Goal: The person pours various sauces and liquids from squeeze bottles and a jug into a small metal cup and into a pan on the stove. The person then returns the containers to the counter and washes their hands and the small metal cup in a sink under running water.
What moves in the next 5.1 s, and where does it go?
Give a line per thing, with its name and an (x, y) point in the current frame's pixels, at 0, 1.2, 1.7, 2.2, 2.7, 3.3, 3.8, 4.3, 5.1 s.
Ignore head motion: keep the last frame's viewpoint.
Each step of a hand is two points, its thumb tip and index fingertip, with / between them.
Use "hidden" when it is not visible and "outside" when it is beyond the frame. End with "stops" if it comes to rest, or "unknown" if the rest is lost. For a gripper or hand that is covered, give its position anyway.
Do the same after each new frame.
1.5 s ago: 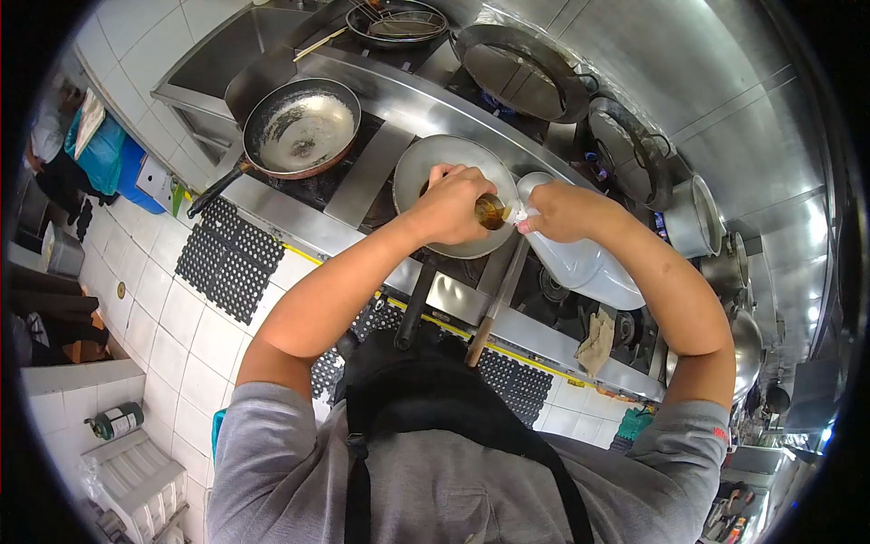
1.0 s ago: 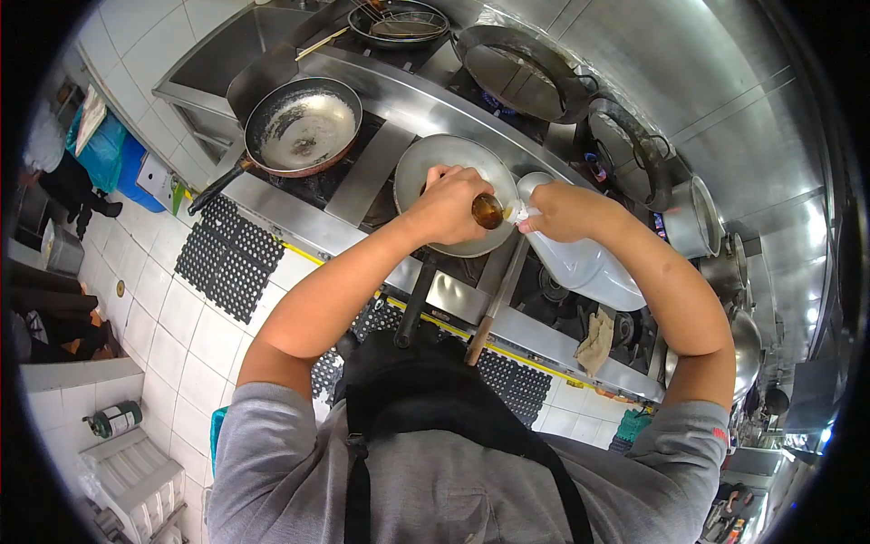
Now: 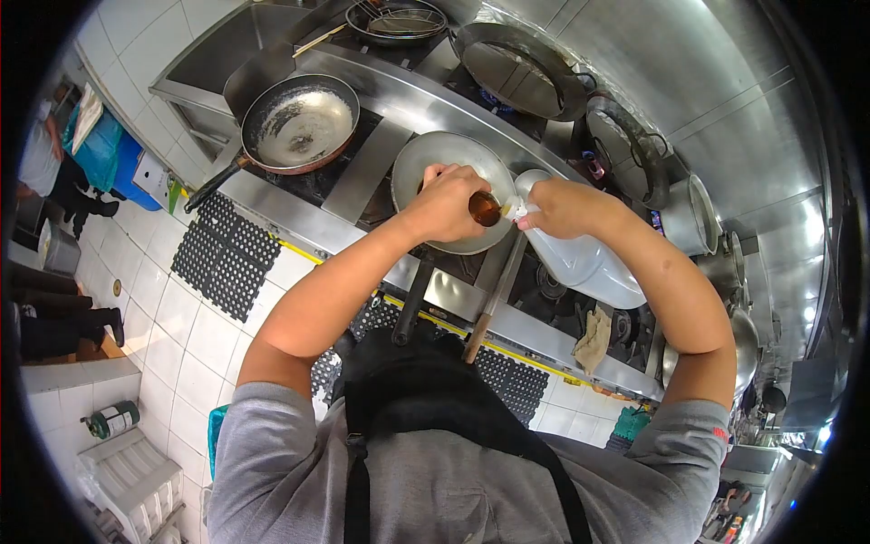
small metal cup: (484, 208) (457, 202) (470, 200) (486, 199) (486, 203) (480, 203) (480, 203) (479, 203) (469, 197)
left hand: (477, 231)/(485, 193) (443, 204)/(452, 185) (464, 186)/(476, 175) (484, 226)/(491, 188) (480, 228)/(490, 189) (477, 228)/(484, 188) (477, 228)/(482, 189) (477, 229)/(483, 189) (464, 220)/(470, 182)
right hand: (519, 227)/(540, 212) (519, 219)/(531, 213) (525, 222)/(537, 216) (513, 225)/(532, 217) (512, 229)/(528, 213) (511, 230)/(526, 215) (517, 229)/(532, 211) (515, 228)/(531, 207) (513, 206)/(527, 200)

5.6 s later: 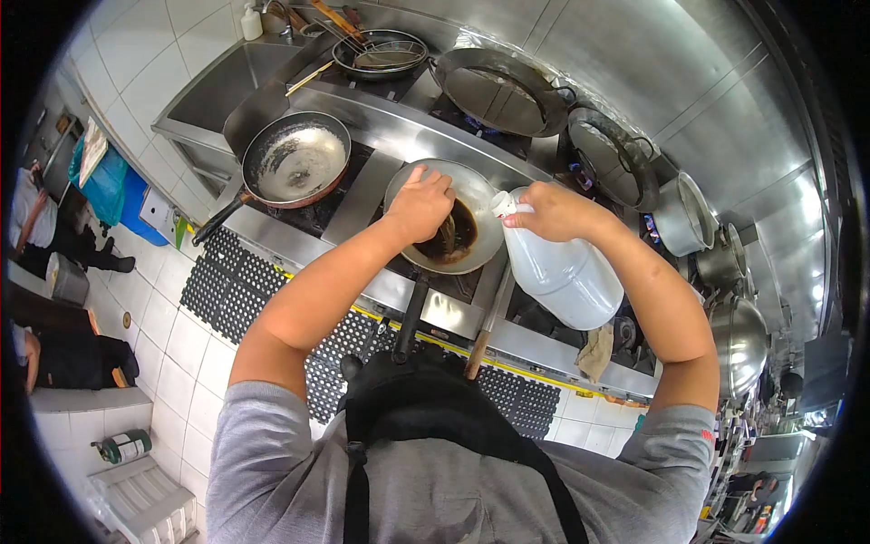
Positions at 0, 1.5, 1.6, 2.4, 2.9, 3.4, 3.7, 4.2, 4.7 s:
small metal cup: (446, 222) (465, 218) (465, 219) (464, 222) (464, 223) (461, 220) (453, 211) (448, 210) (456, 200)
left hand: (432, 211)/(442, 199) (467, 244)/(469, 206) (466, 245)/(468, 206) (466, 247)/(467, 208) (467, 249)/(467, 210) (464, 246)/(464, 209) (454, 234)/(453, 198) (431, 209)/(442, 191) (450, 212)/(454, 186)
right hand: (509, 222)/(519, 214) (497, 239)/(512, 224) (496, 239)/(513, 223) (497, 240)/(511, 222) (496, 242)/(511, 219) (496, 238)/(510, 222) (497, 214)/(516, 211) (514, 222)/(530, 210) (511, 228)/(526, 220)

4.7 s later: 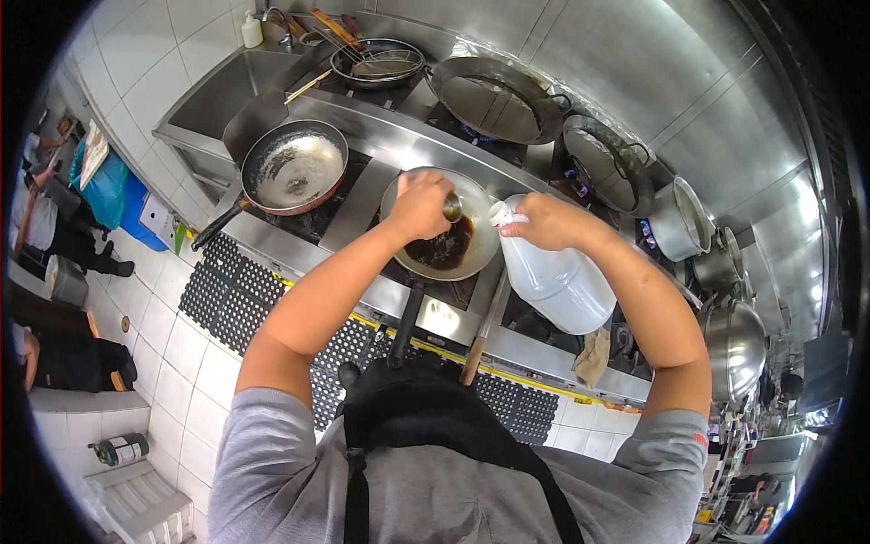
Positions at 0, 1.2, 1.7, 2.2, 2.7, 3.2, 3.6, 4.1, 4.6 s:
small metal cup: (450, 207) (460, 227) (460, 229) (460, 230) (458, 230) (448, 219) (449, 210) (450, 200) (459, 224)
left hand: (445, 219)/(448, 193) (462, 253)/(463, 216) (462, 253)/(463, 217) (461, 253)/(462, 218) (460, 254)/(461, 217) (442, 234)/(447, 203) (446, 182)/(457, 170) (448, 222)/(447, 186) (458, 248)/(460, 210)
right hand: (504, 234)/(519, 226) (484, 246)/(504, 233) (486, 249)/(506, 233) (485, 247)/(505, 231) (483, 246)/(503, 231) (496, 226)/(516, 223) (510, 229)/(527, 225) (500, 230)/(518, 228) (488, 244)/(509, 231)

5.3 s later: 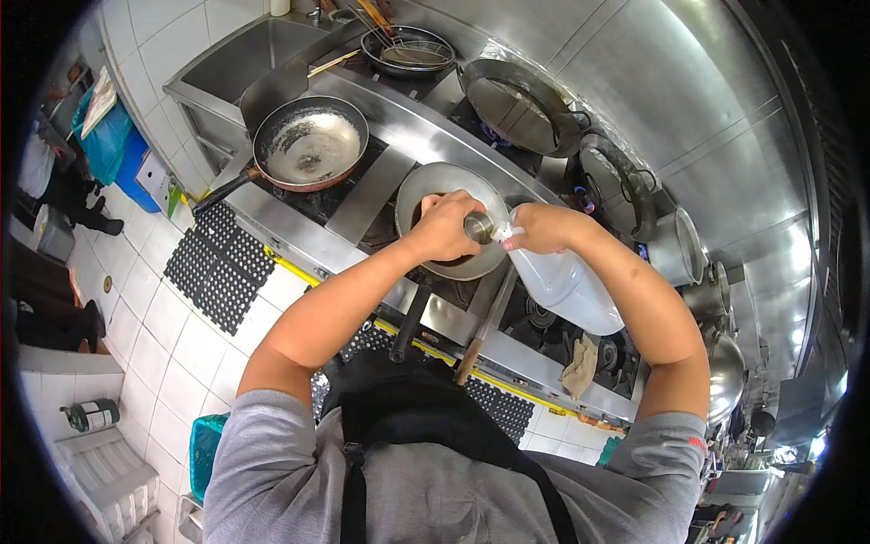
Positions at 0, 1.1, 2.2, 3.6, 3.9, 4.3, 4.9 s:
small metal cup: (478, 227) (480, 227) (477, 223) (467, 229) (415, 305) outside outside
large translucent plastic jug: (561, 283) (565, 281) (561, 283) (589, 333) (586, 347) (511, 468) outside
left hand: (476, 250)/(482, 215) (477, 252)/(482, 215) (478, 248)/(479, 212) (466, 246)/(466, 213) (440, 317)/(401, 291) (400, 539)/outside outside
right hand: (505, 249)/(524, 240) (508, 248)/(527, 237) (515, 244)/(536, 237) (620, 328)/(622, 326) (616, 347)/(613, 339) (536, 511)/(532, 501) outside

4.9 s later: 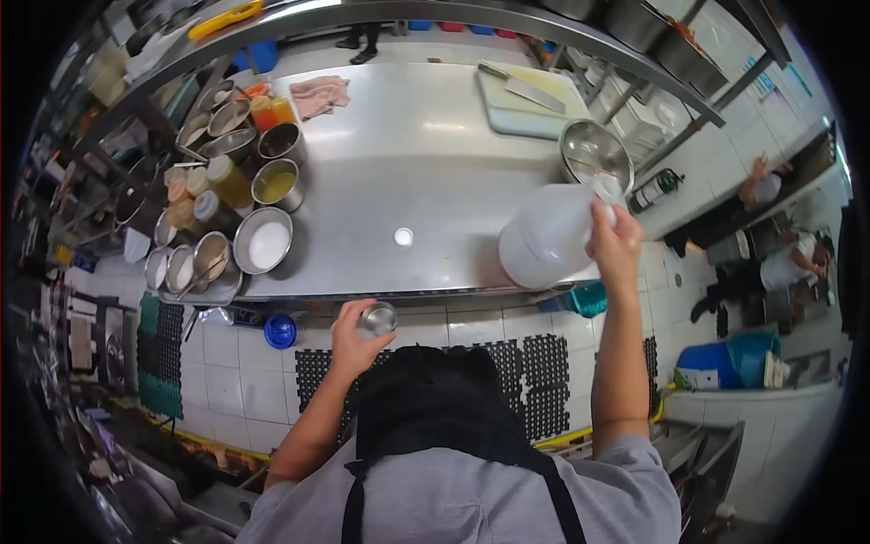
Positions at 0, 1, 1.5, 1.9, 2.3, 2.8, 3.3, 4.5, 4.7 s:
small metal cup: (377, 321) (304, 334) (316, 308) (340, 329) (343, 377) (279, 412) (189, 443) (74, 371) (65, 354)
large translucent plastic jug: (551, 235) (500, 209) (500, 209) (500, 209) (500, 209) (488, 214) (255, 346) (91, 306) (90, 292)
white jug cap: (404, 237) (397, 247) (537, 161) (536, 147) (532, 160) (535, 157) (225, 266) (84, 289) (83, 279)
left hand: (390, 335)/(374, 303) (320, 343)/(296, 323) (332, 318)/(309, 294) (357, 339)/(328, 316) (362, 381)/(331, 367) (296, 413)/(270, 400) (200, 446)/(183, 437) (77, 369)/(73, 370) (67, 352)/(64, 353)
right hand: (594, 199)/(589, 213) (399, 254)/(391, 237) (529, 171)/(542, 155) (519, 174)/(522, 152) (528, 186)/(535, 157) (510, 198)/(518, 212) (204, 317)/(232, 333) (78, 300)/(81, 304) (78, 288)/(80, 291)

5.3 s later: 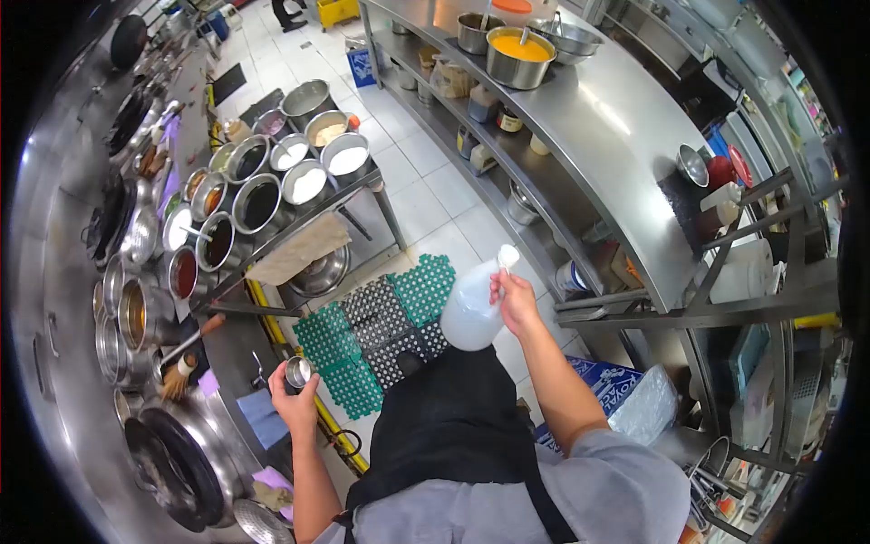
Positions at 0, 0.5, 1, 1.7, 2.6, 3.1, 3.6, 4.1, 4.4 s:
small metal cup: (298, 373) (309, 289) (340, 254) (342, 271) outside outside outside outside outside
large translucent plastic jug: (476, 306) (458, 221) (480, 180) hidden hidden hidden hidden hidden hidden
left hand: (313, 379)/(288, 365) (322, 293)/(297, 283) (355, 259)/(331, 249) (358, 271)/(329, 266) outside outside outside outside outside
right hand: (501, 271)/(491, 281) (478, 179)/(470, 185) (488, 162)/(487, 165) (463, 223)/(464, 230) (380, 485)/(382, 481) outside outside outside outside

